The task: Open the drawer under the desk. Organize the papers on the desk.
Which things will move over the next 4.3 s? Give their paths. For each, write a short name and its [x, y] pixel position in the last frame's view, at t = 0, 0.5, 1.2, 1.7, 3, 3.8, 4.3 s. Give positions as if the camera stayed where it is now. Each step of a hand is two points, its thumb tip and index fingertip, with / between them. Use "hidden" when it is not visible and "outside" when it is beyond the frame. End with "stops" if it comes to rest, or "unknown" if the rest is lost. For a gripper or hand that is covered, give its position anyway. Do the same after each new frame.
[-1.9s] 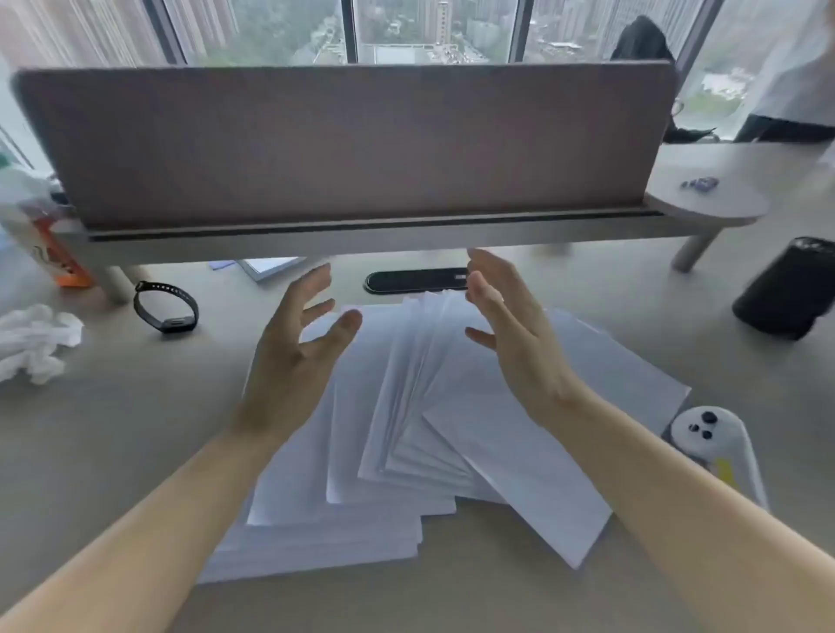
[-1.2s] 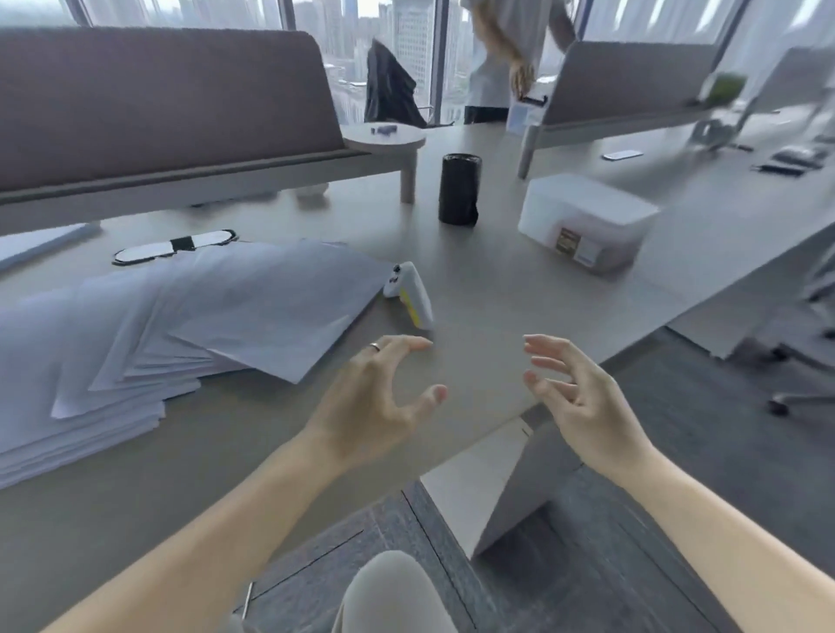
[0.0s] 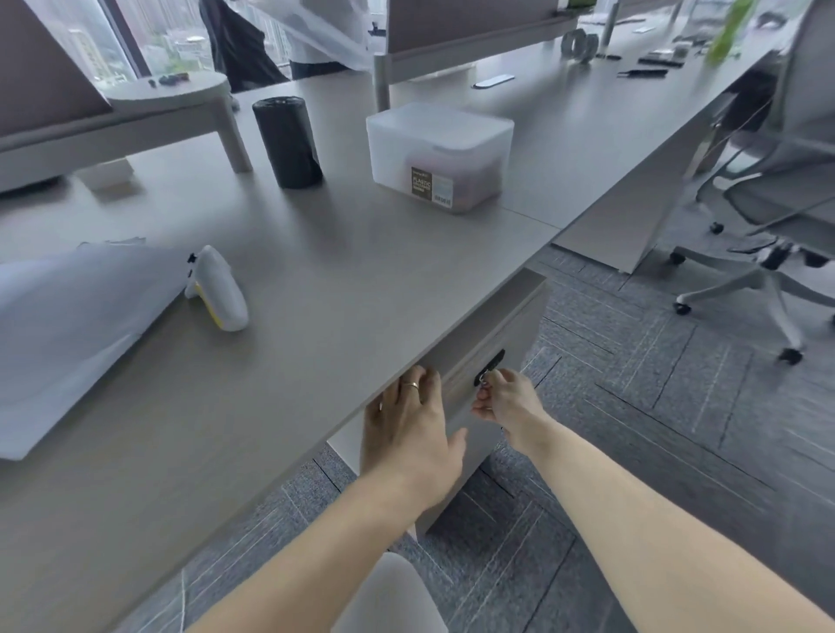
beige desk drawer: [493, 363] [542, 435] [582, 470] [602, 502] hidden hidden hidden
stack of white papers: [65, 329] [65, 329] [65, 329] [65, 329] outside outside outside
left hand: [464, 419]/[434, 363] [470, 438]/[433, 385] [491, 443]/[441, 392] [533, 416]/[506, 330] outside outside outside
right hand: [492, 377]/[480, 387] [643, 479]/[629, 492] [722, 536]/[694, 536] [680, 401]/[689, 363] [6, 407]/[55, 298] outside outside

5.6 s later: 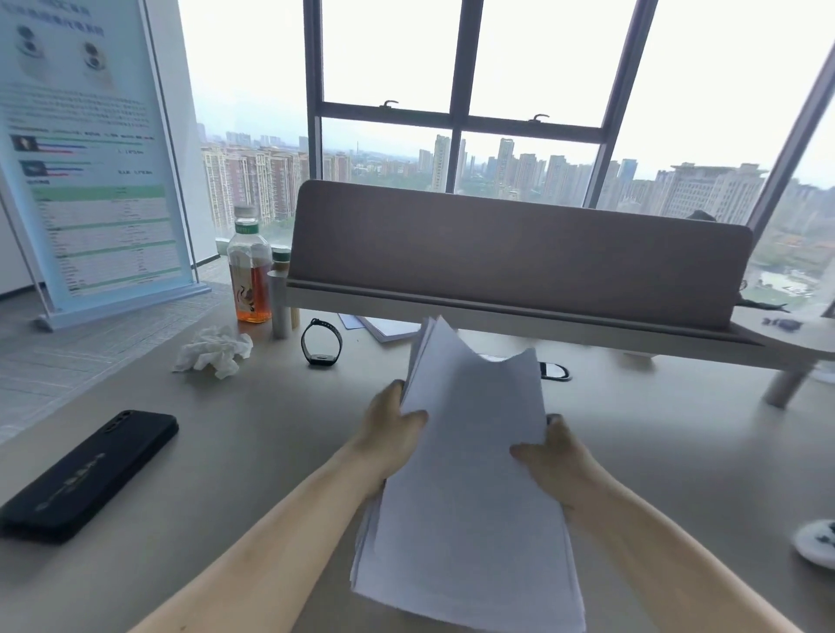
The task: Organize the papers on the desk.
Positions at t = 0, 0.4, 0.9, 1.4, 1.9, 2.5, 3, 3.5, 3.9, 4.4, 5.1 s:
stack of white papers: [470, 480] [484, 378] [516, 386] [529, 398] [516, 388] [514, 390] [525, 406] [537, 370] [520, 421] [533, 443] [532, 437]
left hand: [420, 414]/[426, 405] [403, 359]/[402, 345] [447, 355]/[439, 320] [521, 313]/[541, 243] [435, 389]/[447, 351] [422, 418]/[439, 386] [556, 318]/[572, 252] [426, 305]/[450, 290] [402, 411]/[410, 384] [411, 405]/[400, 395] [417, 418]/[417, 385]
right hand: [512, 455]/[522, 432] [539, 388]/[549, 359] [576, 379]/[571, 367] [581, 388]/[572, 365] [579, 409]/[579, 375] [578, 425]/[576, 398] [576, 443]/[573, 402] [634, 436]/[631, 414] [617, 450]/[619, 409] [635, 452]/[647, 410] [624, 464]/[644, 423]

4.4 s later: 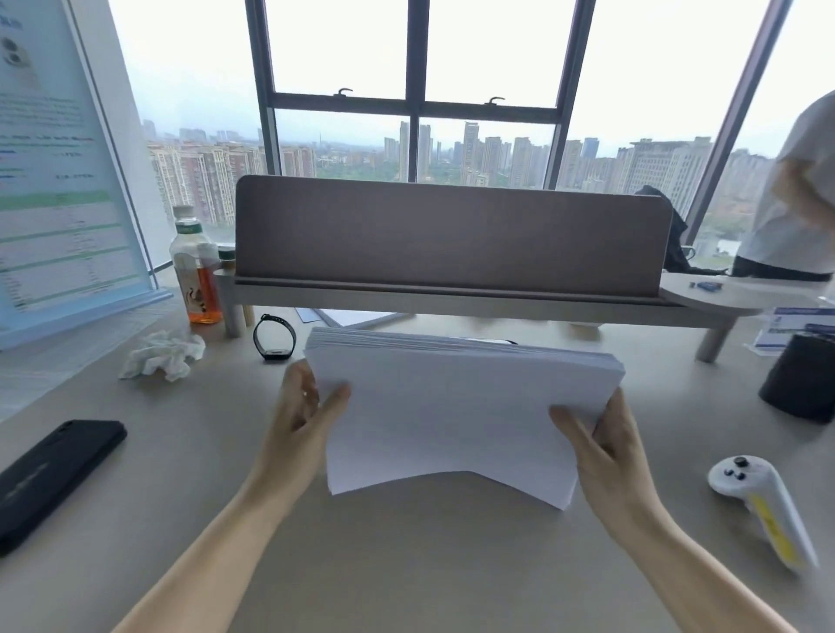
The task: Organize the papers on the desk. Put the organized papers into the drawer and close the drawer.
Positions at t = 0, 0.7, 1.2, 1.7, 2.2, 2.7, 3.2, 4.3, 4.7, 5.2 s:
stack of white papers: [457, 411] [456, 406] [457, 395] [454, 398] [539, 353] outside hidden outside outside outside
left hand: [346, 388]/[336, 379] [356, 399]/[353, 368] [353, 398]/[359, 364] [357, 408]/[364, 374] [410, 347]/[429, 309] outside outside outside outside outside
right hand: [555, 412]/[564, 372] [547, 423]/[558, 384] [556, 413]/[554, 382] [544, 428]/[543, 397] [676, 396]/[676, 356] unknown

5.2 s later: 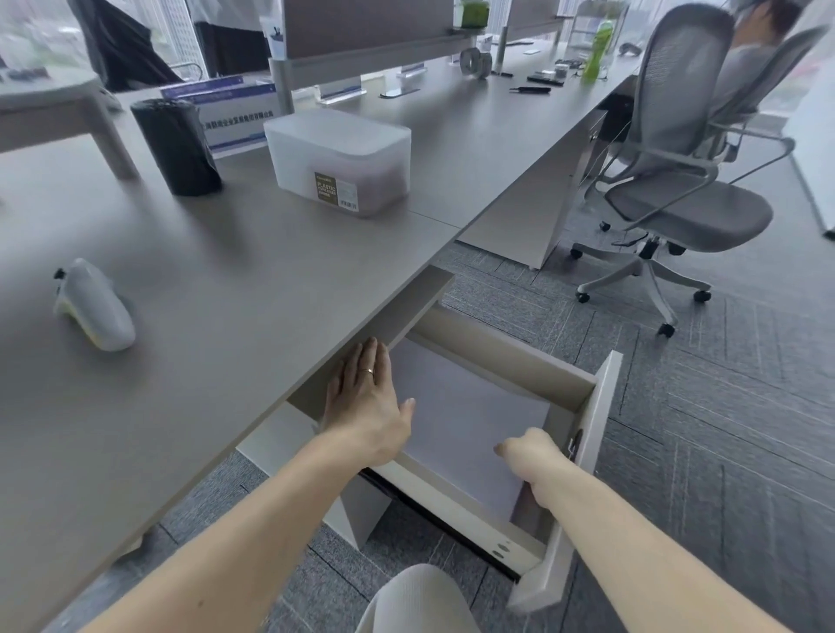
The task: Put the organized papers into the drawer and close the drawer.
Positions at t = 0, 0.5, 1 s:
beige desk drawer: [485, 444] [489, 443] [443, 396]
left hand: [409, 389]/[373, 335] [410, 385]/[375, 336] [450, 398]/[378, 334]
right hand: [502, 451]/[518, 450] [599, 413]/[593, 415] [495, 365]/[480, 368]

